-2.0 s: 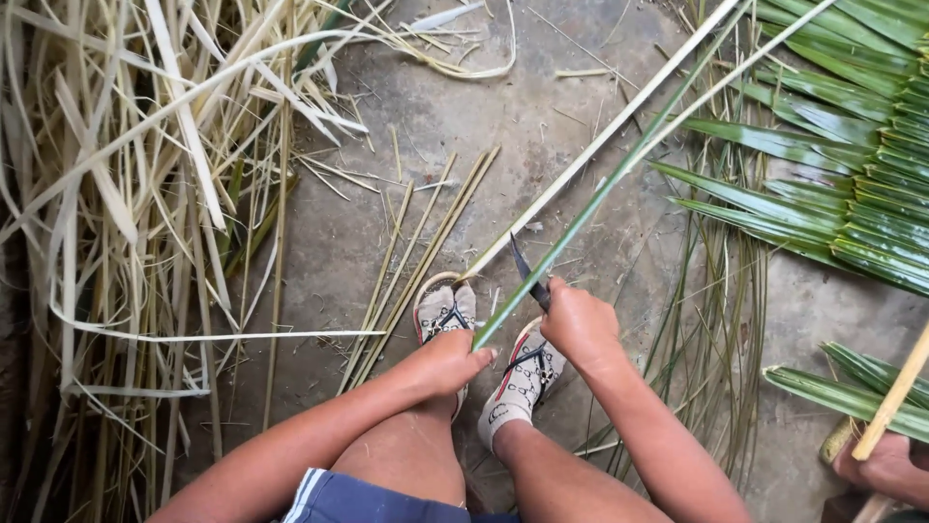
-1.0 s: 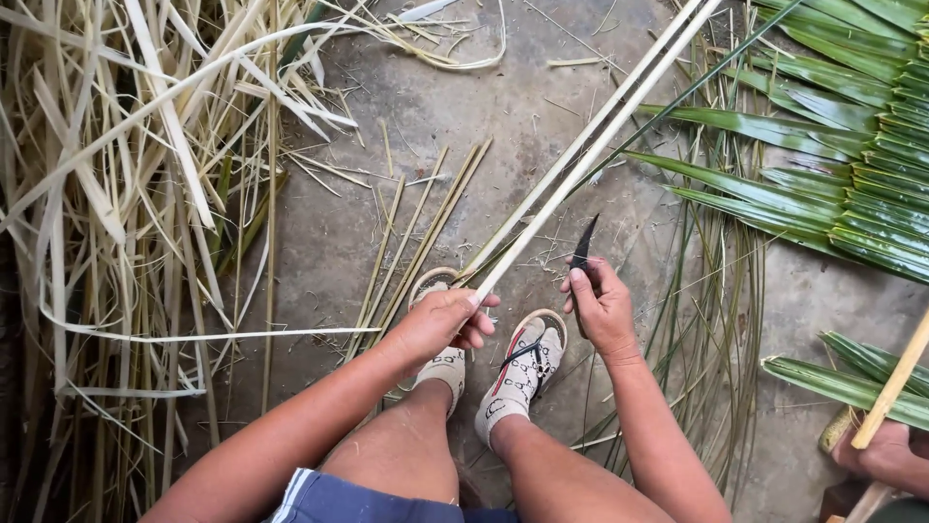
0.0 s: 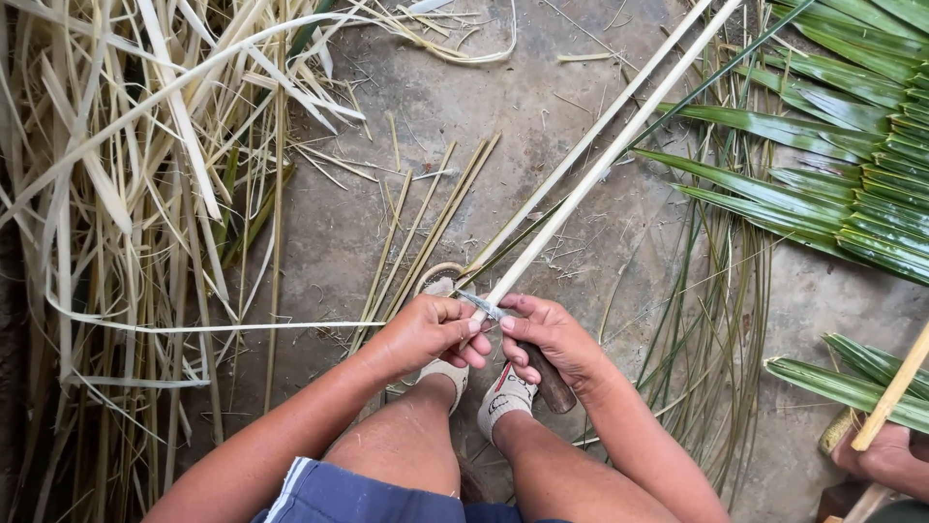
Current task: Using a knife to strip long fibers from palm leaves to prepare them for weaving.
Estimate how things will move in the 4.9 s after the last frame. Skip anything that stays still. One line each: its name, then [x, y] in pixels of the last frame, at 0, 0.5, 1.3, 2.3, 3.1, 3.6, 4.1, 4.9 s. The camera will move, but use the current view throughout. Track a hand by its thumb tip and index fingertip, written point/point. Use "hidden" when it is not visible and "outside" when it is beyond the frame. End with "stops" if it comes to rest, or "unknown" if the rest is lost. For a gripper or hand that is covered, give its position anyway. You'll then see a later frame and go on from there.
knife with wooden handle: [520, 340] [549, 307] [651, 175] [533, 263] [618, 219] [617, 210] [551, 249] [602, 218]
long pale palm strip: [607, 160] [584, 148] [552, 205] [567, 167] [548, 223] [515, 250] [494, 251] [531, 227]
thin curling pale fiber: hidden hidden [418, 295] hidden [422, 298] [412, 153] [382, 137] [438, 120]
left hand: [475, 324]/[481, 334] [453, 308]/[462, 316] [323, 426]/[332, 443] [447, 305]/[456, 317] [315, 450]/[324, 448] [276, 516]/[281, 511] [285, 468]/[300, 437] [474, 297]/[482, 317]
right hand: [507, 320]/[494, 298] [523, 249]/[521, 240] [652, 127]/[652, 119] [532, 229]/[537, 219] [614, 171]/[608, 158] [616, 158]/[612, 143] [544, 208]/[548, 194] [601, 171]/[607, 164]

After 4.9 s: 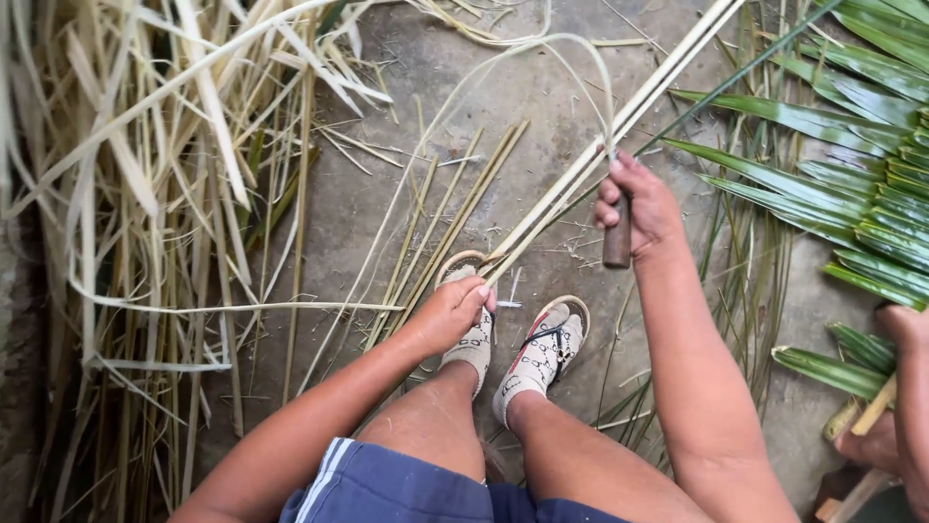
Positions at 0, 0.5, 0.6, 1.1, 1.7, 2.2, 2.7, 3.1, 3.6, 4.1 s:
knife with wooden handle: [617, 211] [673, 144] [670, 141] [623, 135] [494, 280] [475, 314] [548, 241] [650, 163] [701, 132] [638, 250]
long pale palm strip: [544, 218] [528, 216] [528, 219] [505, 235] [483, 217] [490, 175] [531, 170] [536, 208] [416, 252] [448, 220]
thin curling pale fiber: [450, 102] [498, 111] [497, 112] [476, 121] [469, 127] [484, 106] [480, 138] [495, 117] [470, 111] [484, 106]
left hand: [483, 289]/[491, 310] [383, 346]/[402, 340] [337, 389]/[354, 384] [274, 521]/[289, 504] [325, 375]/[333, 359] [425, 294]/[447, 303] [424, 330]/[442, 339] [374, 402]/[386, 405] [360, 388]/[373, 376] [397, 245]/[381, 223]
right hand: [619, 162]/[626, 155] [678, 103]/[682, 91] [675, 98]/[682, 85] [622, 92]/[623, 76] [485, 250]/[485, 233] [458, 287]/[453, 267] [536, 203]/[537, 187] [651, 102]/[647, 85] [707, 77]/[703, 61] [627, 224]/[624, 210]

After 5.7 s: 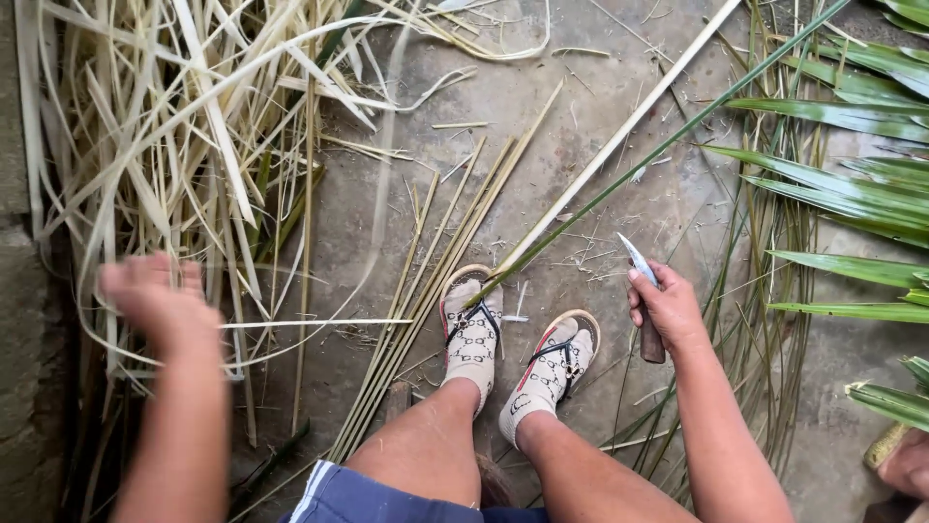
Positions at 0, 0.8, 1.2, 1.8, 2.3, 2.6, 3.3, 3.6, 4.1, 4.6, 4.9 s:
knife with wooden handle: [644, 295] [607, 301] [607, 299] [606, 300] [608, 301] [605, 301] [605, 301] [592, 299] [592, 315] [583, 324] [559, 337]
long green-backed palm strip: [660, 148] [660, 148] [660, 148] [660, 148] [660, 148] [660, 148] [660, 148] [678, 143] [683, 149] [682, 160] [675, 155]
bent whitish palm shaving: [276, 323] [254, 329] [146, 215] [244, 359] [192, 363] [229, 367] [230, 379] stops
left hand: [147, 255]/[130, 243] [363, 334]/[356, 324] [180, 247]/[189, 252] [215, 259]/[182, 215] [405, 280]/[401, 270] [275, 351]/[270, 351] [488, 293]/[485, 277] [482, 291]/[481, 281] [528, 293]/[542, 302] [536, 301]/[550, 307] [536, 309]/[531, 318]
right hand: [634, 275]/[633, 264] [591, 285]/[594, 273] [592, 287]/[593, 273] [591, 291]/[595, 272] [599, 285]/[602, 274] [593, 288]/[597, 275] [605, 280]/[598, 285] [593, 286]/[588, 289] [593, 285]/[587, 265] [577, 293]/[573, 270] [552, 311]/[544, 290]

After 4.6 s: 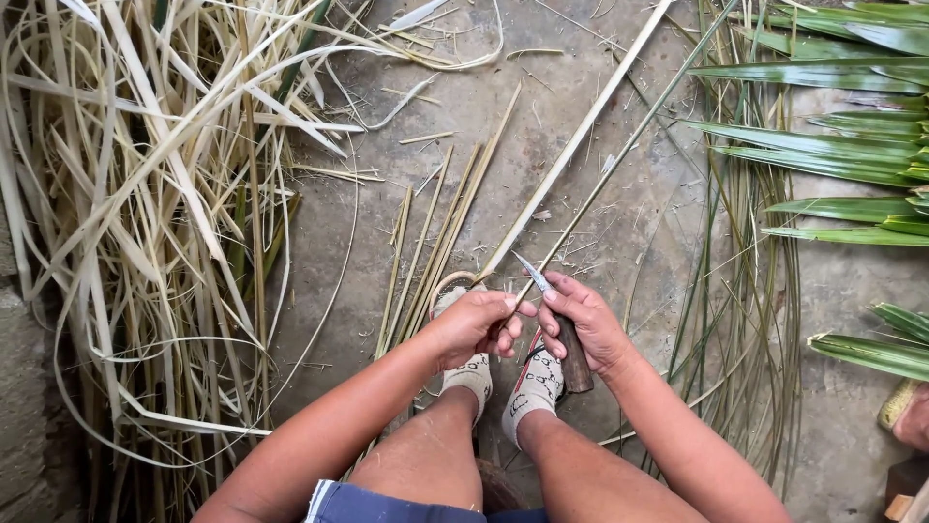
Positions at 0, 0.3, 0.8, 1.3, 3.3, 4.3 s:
knife with wooden handle: [560, 323] [537, 339] [574, 326] [613, 260] [656, 236] [583, 249]
long green-backed palm strip: [624, 153] [617, 150] [608, 163] [615, 175] [578, 247] [589, 171]
left hand: [510, 305]/[526, 310] [511, 314]/[508, 323] [496, 334]/[498, 338] [467, 352]/[467, 355] [292, 520]/[297, 504] [436, 355]/[448, 356]
right hand: [551, 293]/[544, 271] [528, 313]/[518, 294] [553, 275]/[546, 265] [594, 215]/[596, 209] [652, 180]/[647, 173] [568, 216]/[566, 211]

